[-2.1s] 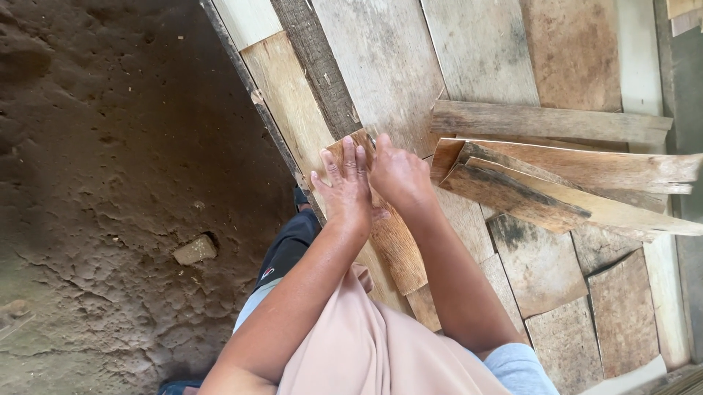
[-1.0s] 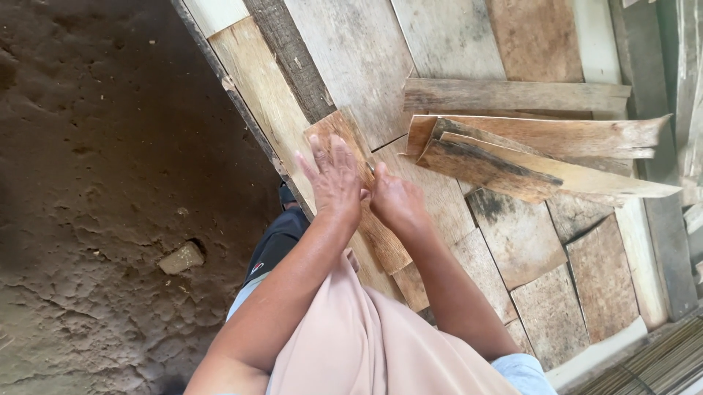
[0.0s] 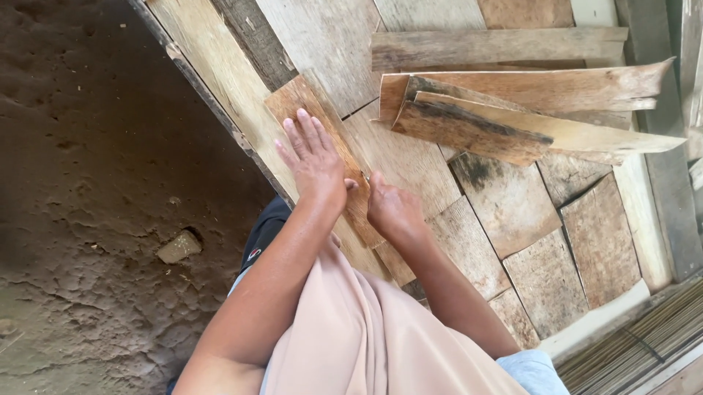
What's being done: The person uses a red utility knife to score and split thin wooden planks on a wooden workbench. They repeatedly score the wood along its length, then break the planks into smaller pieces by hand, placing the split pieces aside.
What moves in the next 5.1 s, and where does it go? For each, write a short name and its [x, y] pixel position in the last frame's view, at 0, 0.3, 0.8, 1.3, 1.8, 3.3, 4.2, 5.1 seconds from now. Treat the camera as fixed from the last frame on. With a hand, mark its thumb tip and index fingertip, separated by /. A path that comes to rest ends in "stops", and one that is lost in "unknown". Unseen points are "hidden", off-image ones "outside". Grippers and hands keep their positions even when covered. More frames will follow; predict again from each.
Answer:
red utility knife: [369, 180] hidden hidden hidden [427, 260] hidden hidden hidden
left hand: [351, 189]/[315, 123] [357, 204]/[334, 144] [359, 204]/[332, 145] [363, 205]/[334, 143] [365, 206]/[334, 143] [347, 176]/[316, 121] [343, 173]/[329, 116] [346, 175]/[329, 114]
right hand: [375, 194]/[376, 195] [370, 197]/[375, 195] [394, 219]/[392, 220] [406, 244]/[402, 240] [410, 241]/[417, 240] [312, 100]/[320, 98] [377, 198]/[376, 202] [365, 248]/[399, 226]

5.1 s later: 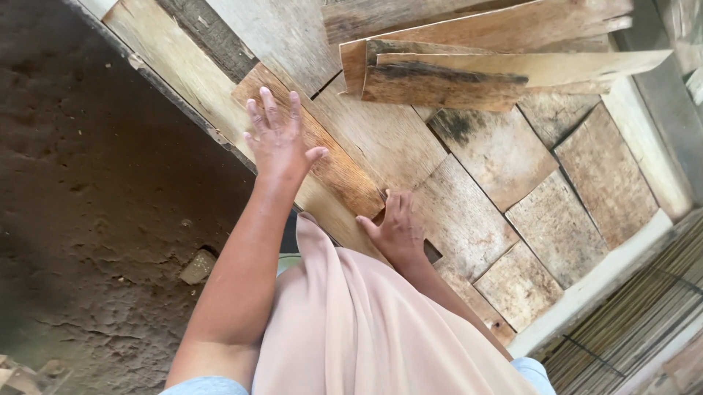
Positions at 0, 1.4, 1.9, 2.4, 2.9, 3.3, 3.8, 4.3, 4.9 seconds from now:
red utility knife: hidden hidden [447, 266] [448, 258] [447, 257] [457, 257] [447, 260] [447, 258] [444, 248]
short orange-brown plank: [313, 143] [356, 192] [357, 193] [359, 193] stops
left hand: [325, 153]/[295, 95] [369, 210]/[336, 154] [369, 209]/[335, 154] [372, 210]/[338, 153] [376, 207]/[342, 154] [364, 194]/[338, 153] [374, 208]/[340, 155] stops
right hand: [359, 222]/[388, 195] [397, 263]/[425, 241] [431, 252]/[439, 247] [428, 252]/[432, 243] [429, 252]/[433, 242] [440, 249]/[440, 237] [426, 254]/[431, 245] [431, 252]/[434, 240] [428, 249]/[430, 235]

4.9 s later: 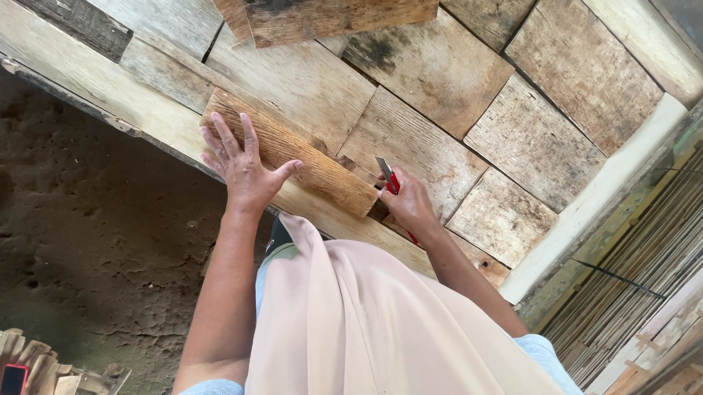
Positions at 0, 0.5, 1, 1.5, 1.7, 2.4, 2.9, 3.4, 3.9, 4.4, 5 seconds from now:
red utility knife: [395, 192] [394, 189] [388, 184] [306, 142] hidden hidden hidden hidden hidden hidden [345, 167]
left hand: [302, 166]/[245, 112] [302, 165]/[245, 115] [302, 167]/[246, 118] [307, 173]/[246, 121] [307, 177]/[245, 121] [310, 172]/[248, 121] [304, 170]/[267, 131] [336, 180]/[277, 130] stops
right hand: [378, 196]/[379, 181] [379, 194]/[379, 180] [376, 194]/[377, 179] [313, 152]/[314, 139] [289, 142]/[297, 138] [316, 155]/[319, 155] [337, 172]/[340, 171] [344, 175]/[349, 174] [375, 194]/[375, 194] [386, 202]/[386, 200] [358, 180]/[362, 177]

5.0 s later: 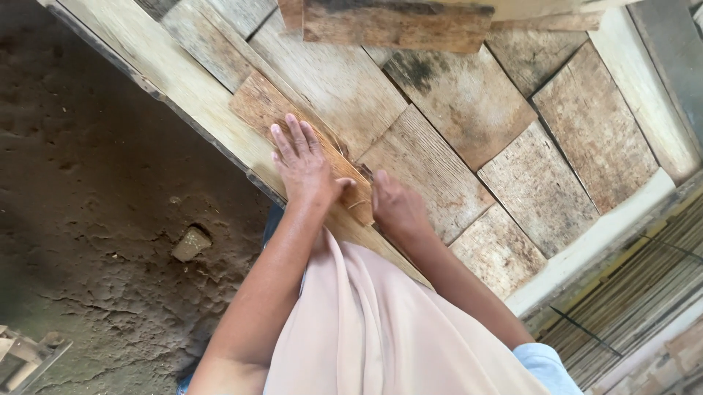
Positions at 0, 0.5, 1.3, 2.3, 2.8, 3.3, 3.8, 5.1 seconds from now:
red utility knife: [370, 176] hidden hidden [446, 192] stops
short orange-brown plank: [304, 148] [304, 148] [304, 148] [304, 148] [309, 146] [399, 84] [446, 87] [446, 87]
long tan veneer plank: [261, 75] [261, 75] [261, 75] [261, 75] [261, 75] [261, 75] [270, 108] [351, 110]
left hand: [350, 186]/[303, 125] [338, 168]/[305, 127] [338, 184]/[303, 125] [339, 178]/[305, 125] [337, 175]/[305, 117] [260, 113]/[254, 96] [307, 162]/[310, 170] [384, 200]/[376, 192]
right hand: [374, 191]/[377, 189] [332, 147]/[341, 153] [339, 172]/[352, 167] [375, 182]/[387, 178] [333, 199]/[355, 170] [413, 140]/[423, 122] [349, 190]/[371, 167] [387, 187]/[399, 188]

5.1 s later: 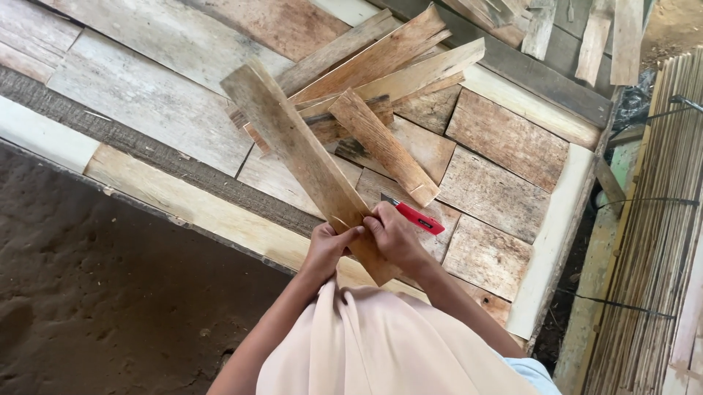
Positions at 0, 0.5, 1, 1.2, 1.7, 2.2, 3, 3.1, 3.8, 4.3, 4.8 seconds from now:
long tan veneer plank: [313, 172] [324, 189] [311, 186] [312, 190] [299, 187] [285, 192] [261, 209] [258, 212] [274, 208] [271, 200] [266, 186]
long thin brown wood strip: hidden [336, 159] [324, 156] [324, 156] [324, 156] [324, 156] [324, 156] [324, 156] [324, 156] [360, 112] [363, 131]
short wood sliver: hidden hidden hidden [380, 266] [383, 266] [407, 179] [408, 195] stops
left hand: [366, 231]/[360, 229] [359, 231]/[353, 225] [359, 242]/[354, 242] [358, 243]/[355, 239] [351, 258]/[348, 248] [335, 240]/[340, 240] [321, 241]/[317, 233] [308, 239]/[291, 234] [252, 214]/[232, 199] [243, 194]/[233, 179] [250, 184]/[240, 166]
right hand: [364, 220]/[373, 219] [366, 230]/[368, 238] [357, 234]/[361, 236] [360, 232]/[356, 246] [353, 244]/[358, 255] [375, 213]/[376, 208] [332, 265]/[330, 227] [336, 266]/[331, 230] [336, 219]/[349, 212] [355, 191]/[363, 186] [329, 218]/[334, 198]

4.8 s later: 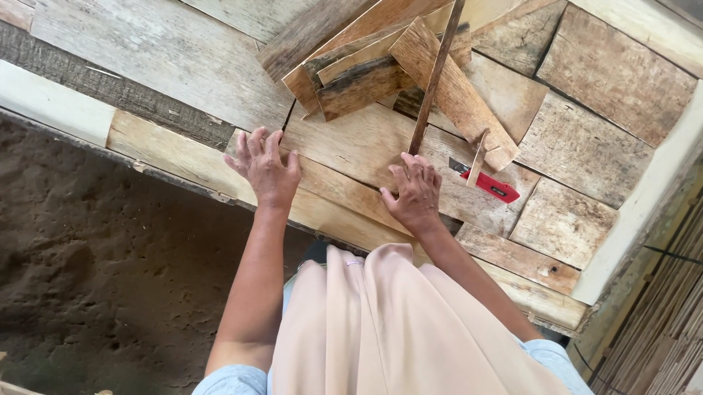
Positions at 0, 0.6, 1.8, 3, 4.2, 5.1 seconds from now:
red utility knife: [487, 182] [487, 182] [487, 182] [487, 182] [487, 182] [422, 225]
long tan veneer plank: [330, 184] [333, 185] [358, 196] [362, 195] [349, 188] [349, 188]
left hand: [293, 156]/[281, 136] [249, 149]/[238, 140] [267, 163]/[258, 146] [327, 179]/[272, 148] [309, 160]/[267, 149] [295, 163]/[250, 152]
right hand: [385, 192]/[392, 171] [375, 221]/[381, 198] [442, 237]/[450, 220] [442, 237]/[449, 223] [475, 205]/[478, 195] [423, 232]/[417, 217]

